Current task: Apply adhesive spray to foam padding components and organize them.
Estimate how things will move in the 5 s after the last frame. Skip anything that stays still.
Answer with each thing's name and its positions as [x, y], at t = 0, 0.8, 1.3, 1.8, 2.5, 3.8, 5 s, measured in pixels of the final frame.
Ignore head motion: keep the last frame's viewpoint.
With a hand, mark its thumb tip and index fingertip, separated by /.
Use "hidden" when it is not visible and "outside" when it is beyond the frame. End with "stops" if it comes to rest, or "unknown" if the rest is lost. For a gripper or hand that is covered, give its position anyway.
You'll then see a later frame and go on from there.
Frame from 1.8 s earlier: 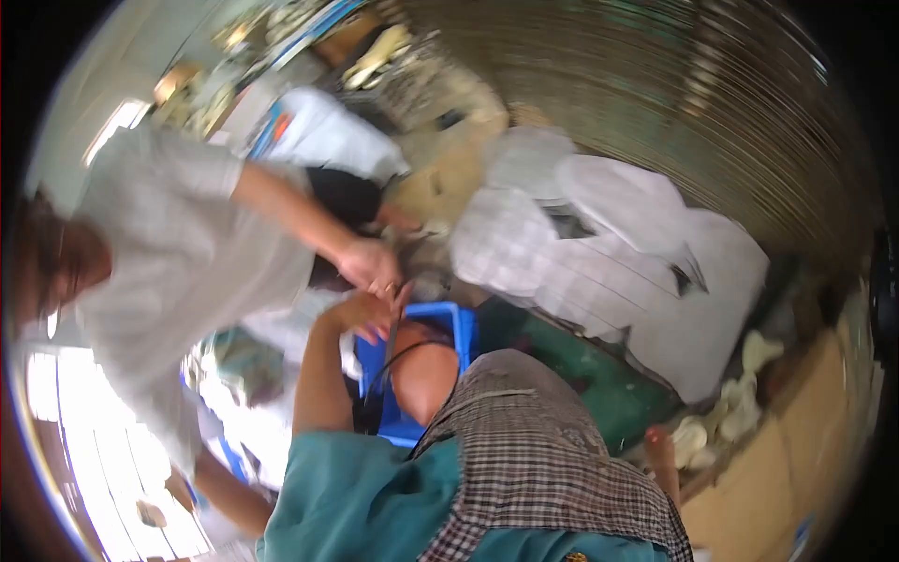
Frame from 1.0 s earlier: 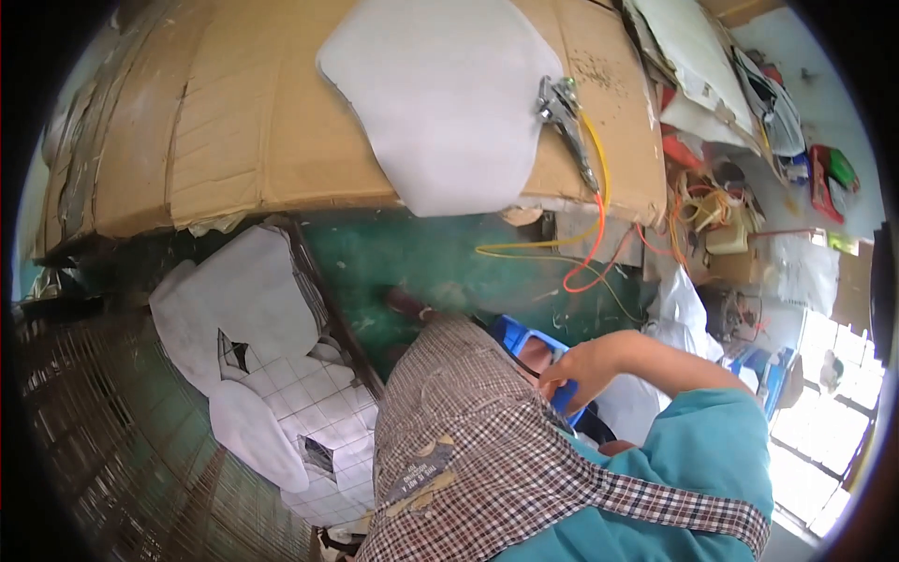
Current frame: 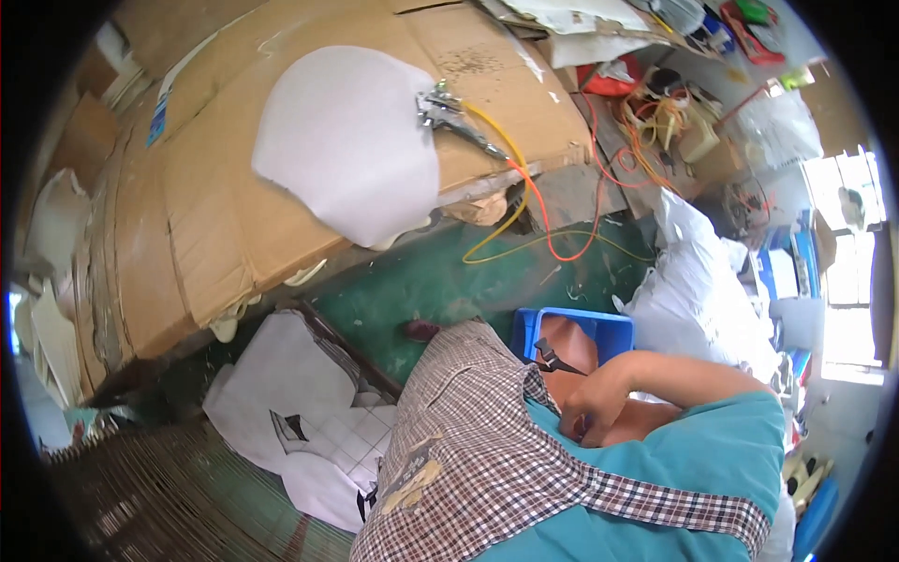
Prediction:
left hand: [391, 505]/[390, 496] [377, 490]/[384, 485] [396, 502]/[400, 497] [373, 497]/[375, 480] [404, 521]/[395, 499] [411, 506]/[399, 484] [339, 386]/[320, 380]
right hand: [588, 449]/[580, 443] [580, 297]/[578, 299] [349, 395]/[359, 397] [347, 468]/[353, 465] [379, 484]/[380, 475] [397, 474]/[397, 466] [482, 148]/[479, 116]

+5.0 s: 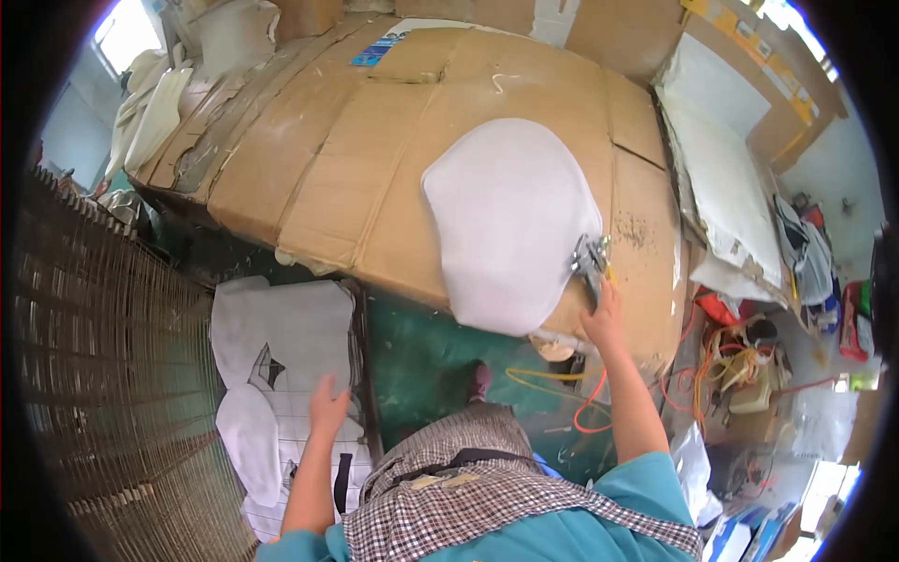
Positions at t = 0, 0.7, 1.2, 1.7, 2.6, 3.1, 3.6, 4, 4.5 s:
metal spray gun with hoses: [589, 264] [671, 296] [682, 402] [690, 443] [687, 460] [698, 414] [718, 393] [717, 418] [717, 420]
left hand: [344, 392]/[333, 375] [506, 305]/[504, 273] [393, 373]/[386, 360] [353, 425]/[354, 423] [445, 320]/[442, 309] [461, 298]/[445, 284] [462, 290]/[455, 294] [471, 297]/[462, 294] [473, 299]/[464, 290]
right hand: [587, 310]/[603, 285] [650, 337]/[649, 301] [655, 419]/[668, 377] [658, 451]/[675, 410] [663, 467]/[680, 427] [670, 429]/[679, 396] [689, 419]/[700, 382] [694, 442]/[705, 402] [692, 448]/[704, 411]

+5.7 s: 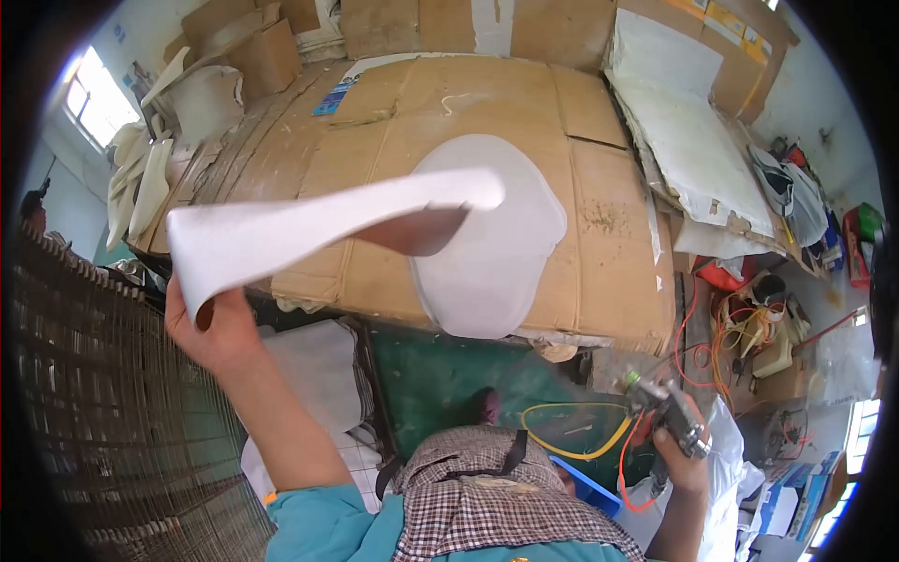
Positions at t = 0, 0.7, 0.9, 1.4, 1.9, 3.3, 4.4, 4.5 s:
metal spray gun with hoses: [670, 413] [679, 445] [691, 433] [657, 457] [689, 436] [704, 393] hidden hidden
white foam-backed sheet: [316, 228] [258, 413] [270, 405] [286, 376] [291, 374] [309, 389] [360, 489] [353, 496]
left hand: [172, 286]/[187, 235] [219, 393]/[204, 367] [197, 390]/[196, 364] [201, 378]/[200, 351] [211, 364]/[211, 339] [245, 387]/[246, 361] [333, 553]/[326, 545] [331, 560]/[325, 553]
right hand: [652, 436]/[659, 395] [669, 465]/[677, 428] [675, 461]/[685, 422] [634, 488]/[646, 440] [668, 463]/[680, 428] [685, 407]/[689, 377] [364, 421]/[359, 415] [355, 435]/[348, 428]

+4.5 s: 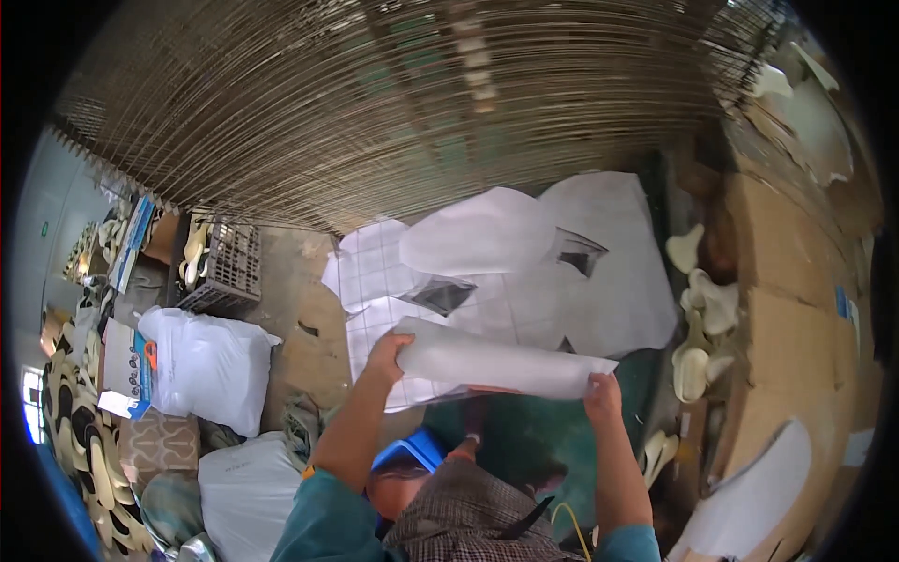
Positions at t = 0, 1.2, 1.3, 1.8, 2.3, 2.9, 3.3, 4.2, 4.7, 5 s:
metal spray gun with hoses: hidden outside outside outside [714, 557] outside hidden hidden hidden hidden
white foam-backed sheet: [499, 364] [396, 280] stops
white foam-backed sheet: [751, 495] [751, 495] [751, 495] [757, 491] [758, 488] [776, 494] [778, 515] [745, 467] [743, 487] [759, 473]
left hand: [408, 342]/[413, 327] [486, 349]/[482, 340] [562, 368]/[559, 358] [697, 498]/[695, 490] [697, 486]/[690, 483] [761, 497]/[762, 490] [808, 479]/[806, 482] [788, 355]/[798, 364] [788, 366]/[800, 375] [792, 381]/[804, 389]
right hand: [590, 379]/[595, 368] [692, 441]/[698, 437] [726, 471]/[735, 468] [732, 524]/[735, 523] outside outside outside unknown

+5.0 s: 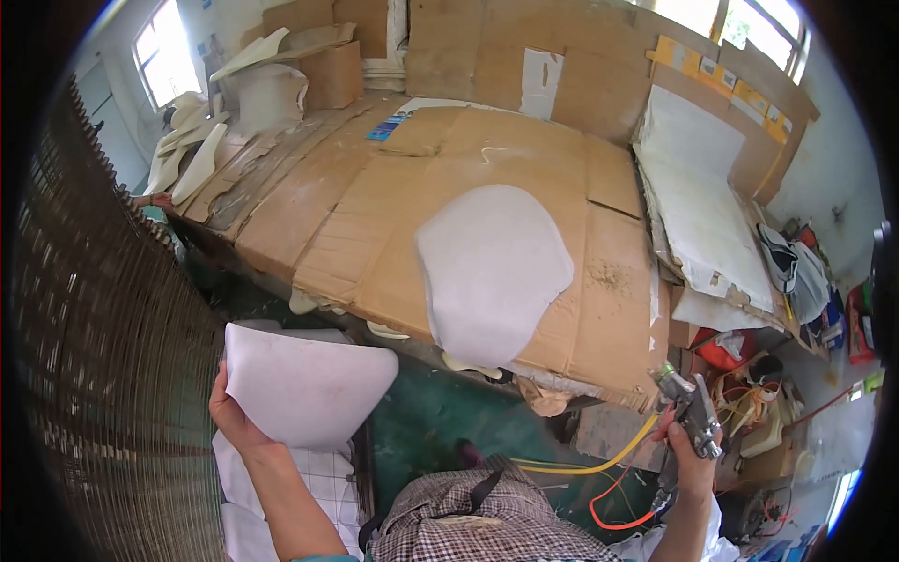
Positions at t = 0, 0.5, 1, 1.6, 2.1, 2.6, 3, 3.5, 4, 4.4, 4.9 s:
metal spray gun with hoses: [690, 407] [674, 403] [677, 439] [681, 421] [691, 388] [676, 390] [685, 354] [571, 298] hidden hidden hidden
white foam-backed sheet: [306, 382] [304, 399] [316, 388] [318, 389] [330, 387] [338, 386] [331, 379] [308, 390] [335, 516] [316, 550] [321, 560]
left hand: [225, 366]/[239, 344] [231, 368]/[243, 349] [243, 365]/[256, 349] [247, 367]/[260, 348] [256, 360]/[267, 340] [262, 360]/[272, 344] [265, 360]/[269, 343] [264, 404]/[254, 382] [270, 561]/[262, 547] outside outside
right hand: [670, 431]/[686, 390] [652, 433]/[662, 395] [666, 456]/[678, 413] [664, 445]/[673, 403] [675, 409]/[684, 378] [664, 417]/[672, 376] [673, 384]/[677, 361] [566, 308]/[568, 288] [370, 414]/[362, 414] [345, 513]/[344, 505] [398, 430]/[395, 423]

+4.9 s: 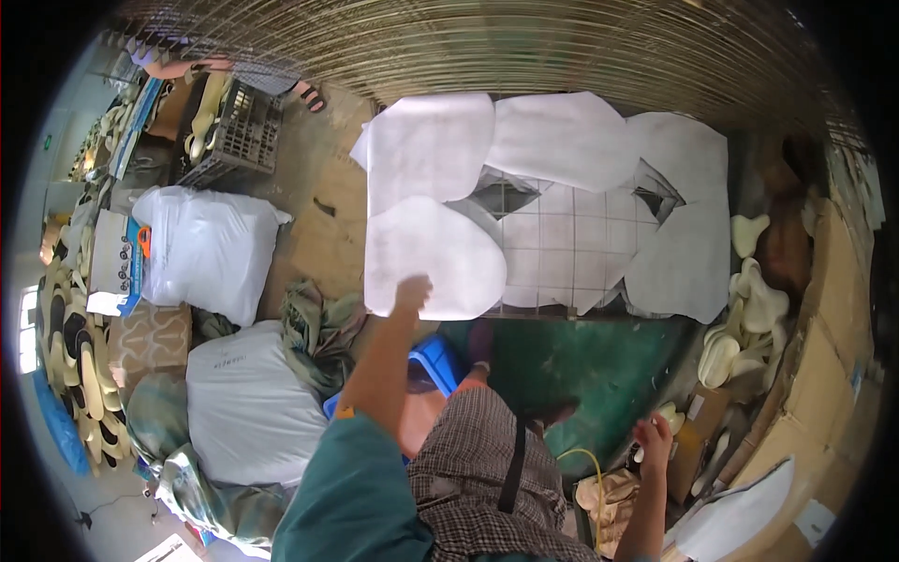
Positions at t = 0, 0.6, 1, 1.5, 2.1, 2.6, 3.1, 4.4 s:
white foam-backed sheet: [735, 517] [735, 517] [735, 517] [735, 517] [735, 517] [751, 513] [734, 491] [588, 235]
left hand: [427, 291]/[428, 280] [410, 337]/[409, 338] [418, 322]/[421, 323] [417, 325]/[416, 321] [698, 485]/[700, 473] [709, 511]/[725, 488] [715, 488]/[716, 482] [500, 285]/[498, 282]
right hand: [643, 423]/[647, 412] [498, 309]/[502, 307] [518, 284]/[521, 284] [591, 347]/[592, 338] [704, 507]/[708, 508] [731, 518]/[732, 517] [721, 522]/[724, 526] [649, 274]/[653, 271]

